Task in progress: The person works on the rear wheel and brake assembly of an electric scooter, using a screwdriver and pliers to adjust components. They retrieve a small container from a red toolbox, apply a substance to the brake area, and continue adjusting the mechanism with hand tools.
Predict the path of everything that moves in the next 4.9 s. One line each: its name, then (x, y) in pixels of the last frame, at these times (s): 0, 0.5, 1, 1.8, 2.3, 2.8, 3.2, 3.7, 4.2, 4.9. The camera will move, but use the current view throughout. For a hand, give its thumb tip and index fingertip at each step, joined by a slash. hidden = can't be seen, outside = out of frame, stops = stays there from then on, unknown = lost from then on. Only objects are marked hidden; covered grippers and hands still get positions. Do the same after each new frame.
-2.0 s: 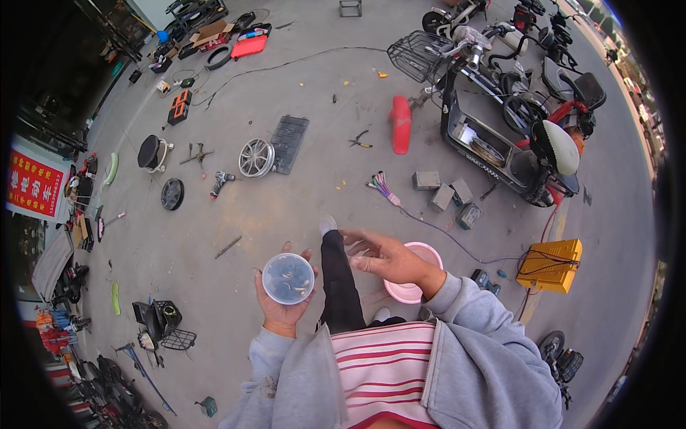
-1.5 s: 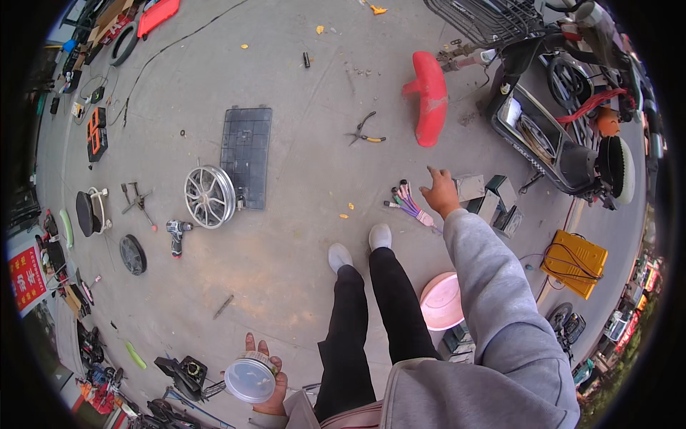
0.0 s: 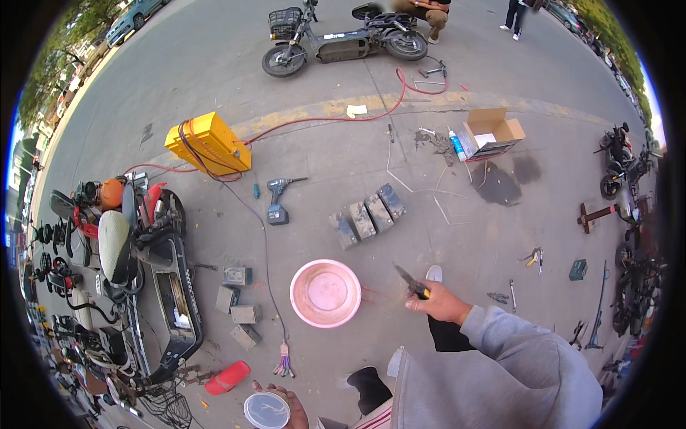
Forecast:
small clear round tub with bluish lid: (267, 411) (429, 118) (442, 48) (464, 85) (462, 78) stops
pliers with yellow and black handles: (415, 285) (437, 89) (446, 38) (467, 83) (437, 63) (427, 61) (428, 60) (427, 61) (428, 62) (430, 67)
left hand: (258, 408)/(260, 385) (399, 108)/(418, 111) (427, 37)/(431, 50) (397, 62)/(394, 71) (394, 59)/(394, 63) stops
right hand: (407, 306)/(409, 297) (443, 97)/(437, 90) (442, 36)/(449, 40) (462, 86)/(470, 84) (435, 62)/(436, 67) (426, 62)/(429, 65) (426, 61)/(428, 65) (428, 60)/(429, 64) (429, 61)/(430, 66) (430, 69)/(433, 67)

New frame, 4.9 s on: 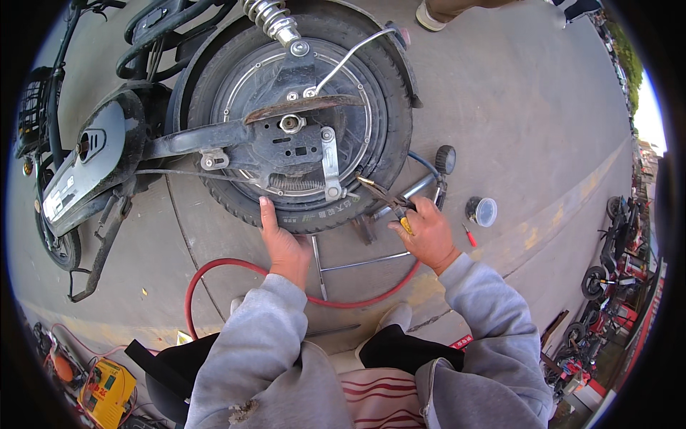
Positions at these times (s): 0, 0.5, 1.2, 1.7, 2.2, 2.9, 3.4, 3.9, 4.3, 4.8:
pliers with yellow and black handles: (394, 204) (394, 208) (383, 205) (385, 198) (379, 198) (372, 208) (363, 205) (365, 204) (365, 203) (394, 193)
worn bent brass valve stem with black base: (366, 181) (367, 175) (366, 170) (360, 177) (357, 180) (365, 180) (363, 175) (368, 176) (369, 176) (409, 161)
left hand: (262, 198)/(273, 188) (260, 201)/(272, 190) (289, 210)/(302, 206) (386, 202)/(391, 214) (385, 205)/(387, 220) (368, 205)/(380, 216) (362, 203)/(378, 214) (366, 212)/(372, 220) (368, 212)/(368, 217) (401, 213)/(387, 211)
right hand: (392, 228)/(407, 217) (387, 233)/(400, 223) (377, 222)/(371, 227) (391, 225)/(374, 228) (388, 229)/(369, 234) (366, 232)/(361, 230) (356, 233)/(368, 219) (359, 233)/(353, 232) (358, 234)/(354, 234) (386, 225)/(368, 221)

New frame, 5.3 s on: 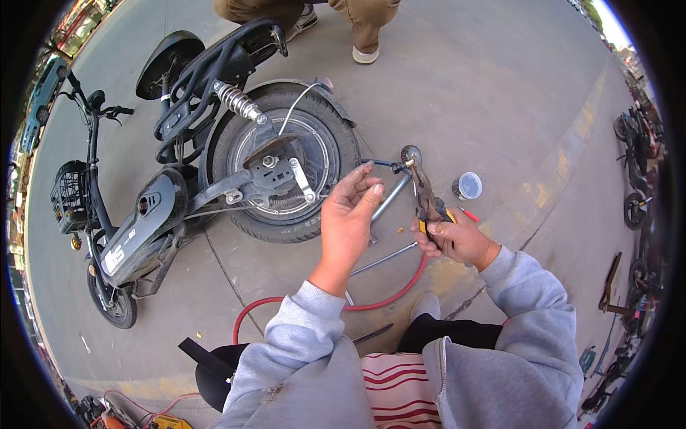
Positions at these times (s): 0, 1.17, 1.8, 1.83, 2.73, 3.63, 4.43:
pliers with yellow and black handles: (426, 199) (427, 231) (441, 233) (441, 233) (439, 238) (451, 225) (439, 234)
worn bent brass valve stem with black base: (404, 165) (409, 198) (428, 213) (428, 213) (431, 224) (429, 219) (410, 244)
left hand: (377, 187)/(369, 167) (375, 196)/(400, 204) (405, 206)/(409, 231) (405, 206)/(410, 232) (404, 210)/(413, 237) (416, 225)/(420, 227) (400, 224)/(400, 236)
right hand: (430, 226)/(414, 228) (432, 259)/(413, 261) (438, 250)/(426, 242) (439, 250)/(427, 243) (434, 255)/(421, 245) (440, 231)/(434, 211) (459, 218)/(450, 204)

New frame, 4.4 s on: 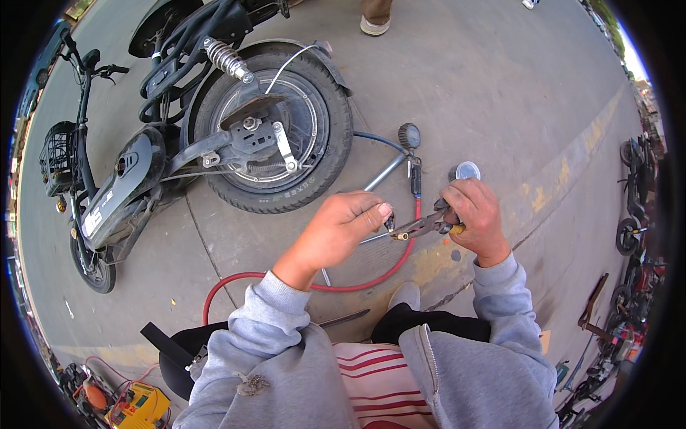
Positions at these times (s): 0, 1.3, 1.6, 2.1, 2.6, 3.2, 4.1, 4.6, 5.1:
pliers with yellow and black handles: (430, 224) (411, 228) (406, 228) (406, 221) (401, 224) (446, 247) (447, 252) stops
worn bent brass valve stem with black base: (397, 232) (404, 201) (396, 201) (402, 194) (394, 195) (407, 215) (433, 212) (454, 213) (454, 213)
left hand: (387, 208)/(386, 220) (380, 181)/(377, 209) (369, 179)/(372, 204) (391, 197)/(390, 187) (392, 210)/(392, 185) (391, 223)/(391, 209) (400, 222)/(392, 212) (365, 180)/(380, 187) (322, 159)/(355, 167)
right hand: (454, 209)/(447, 193) (397, 256)/(386, 247) (400, 252)/(390, 245) (402, 243)/(395, 236) (405, 248)/(387, 236) (445, 252)/(457, 238) (435, 207)/(431, 208) (471, 215)/(465, 214) (468, 237)/(460, 232)

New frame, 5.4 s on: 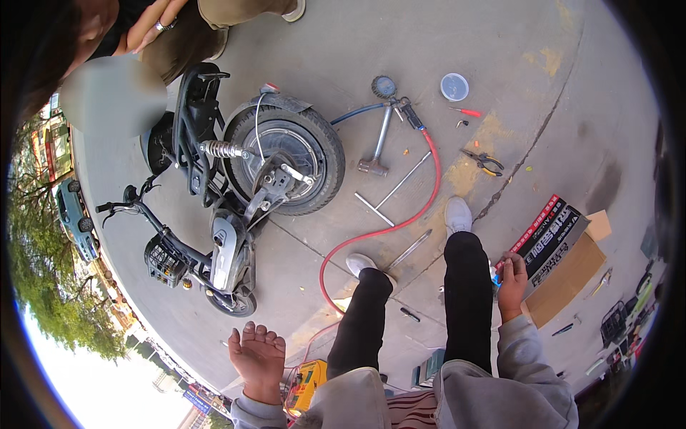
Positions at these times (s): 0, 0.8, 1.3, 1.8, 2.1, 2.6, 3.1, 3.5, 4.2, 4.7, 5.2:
right hand: (508, 259)/(504, 256) (414, 427)/(413, 425) outside (424, 425)/(422, 422) (436, 428)/(435, 426) outside outside outside (462, 428)/(465, 427) (464, 421)/(469, 419) outside

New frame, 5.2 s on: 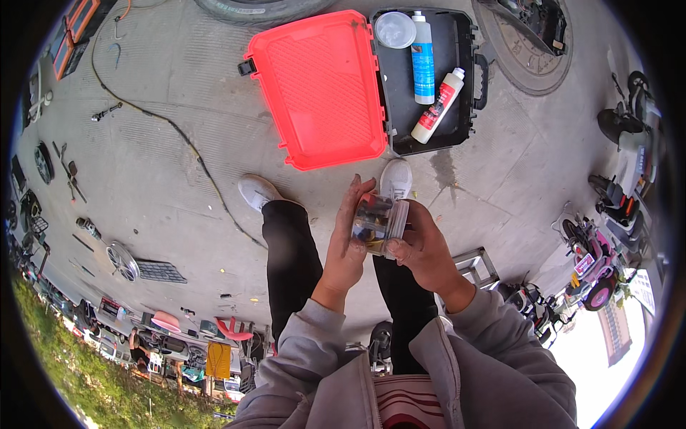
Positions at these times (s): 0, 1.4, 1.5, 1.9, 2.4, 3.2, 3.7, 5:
clear plastic jar of valve stems: (376, 223) (313, 237) (312, 236) (312, 236) (314, 251) (314, 219) (417, 119) hidden
translucent round jar lid: (398, 227) (306, 189) (304, 187) (307, 187) (313, 206) (325, 216) (429, 119) hidden
shiny gold valve stem with yellow cap: hidden (312, 240) (340, 220) (366, 179) (361, 195) hidden hidden (117, 349)
left hand: (350, 243)/(349, 175) (269, 207)/(309, 189) (266, 207)/(307, 188) (267, 210)/(306, 186) (277, 209)/(329, 200) (293, 204)/(302, 181) (315, 209)/(299, 186) outside
right hand: (386, 250)/(394, 205) (335, 235)/(326, 221) (343, 228)/(336, 209) (373, 174)/(353, 178) (344, 217)/(326, 165) (311, 225)/(330, 189) (411, 124)/(449, 111) (102, 338)/(109, 333)

